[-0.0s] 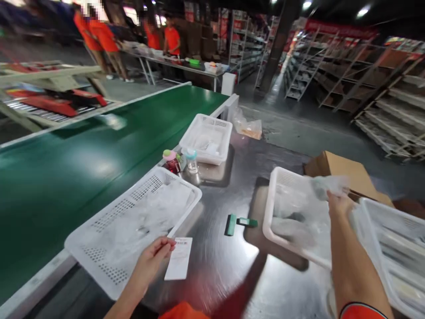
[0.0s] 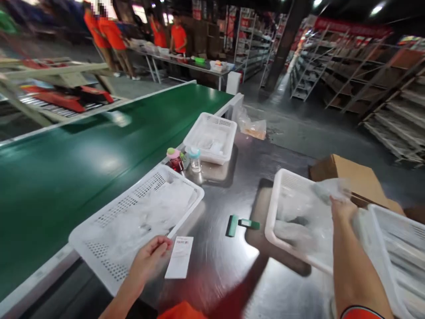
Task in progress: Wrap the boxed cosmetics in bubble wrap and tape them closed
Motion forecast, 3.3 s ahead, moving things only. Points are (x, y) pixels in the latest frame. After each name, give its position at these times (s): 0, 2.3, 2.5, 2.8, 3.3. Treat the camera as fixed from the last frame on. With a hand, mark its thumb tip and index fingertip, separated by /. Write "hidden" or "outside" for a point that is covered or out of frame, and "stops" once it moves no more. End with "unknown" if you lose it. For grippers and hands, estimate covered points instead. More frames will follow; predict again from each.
pair of green cosmetic boxes: (240, 224) hidden hidden hidden outside
clear bubble wrap sheet: hidden (153, 260) (193, 275) (218, 280) (217, 290)
left hand: (172, 240)/(171, 243) (161, 217)/(157, 225) (207, 258)/(205, 249) (223, 292)/(222, 288) (212, 275)/(211, 276)

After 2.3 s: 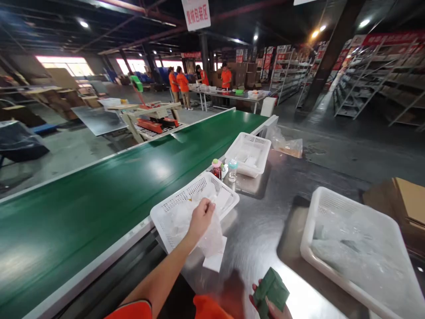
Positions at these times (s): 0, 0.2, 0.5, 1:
clear bubble wrap sheet: (208, 232) (231, 259) (251, 275) (251, 279)
left hand: (214, 203)/(211, 209) (243, 249)/(242, 242) (256, 288)/(255, 283) (247, 264)/(246, 265)

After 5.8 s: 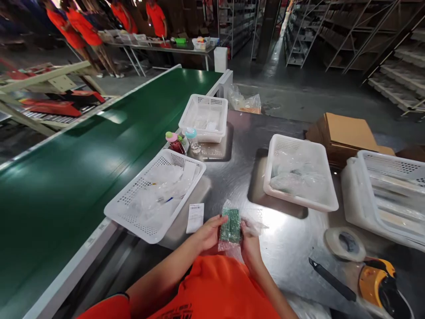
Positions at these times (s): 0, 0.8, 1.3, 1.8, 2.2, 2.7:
pair of green cosmetic boxes: (230, 225) (229, 221) (250, 227) (257, 235) (264, 244) (251, 245)
clear bubble wrap sheet: (236, 227) (232, 223) (255, 226) (262, 236) (269, 247) (257, 246)
pinkish bubble wrap sheet: hidden hidden (159, 182) (209, 211) (223, 232) (220, 219)
left hand: (231, 217)/(232, 216) (228, 213)/(227, 217) (169, 184)/(173, 183) (204, 195)/(201, 198) (230, 215)/(225, 210) (226, 201)/(226, 197)
right hand: (240, 221)/(237, 220) (226, 223)/(229, 214) (250, 224)/(255, 222) unknown

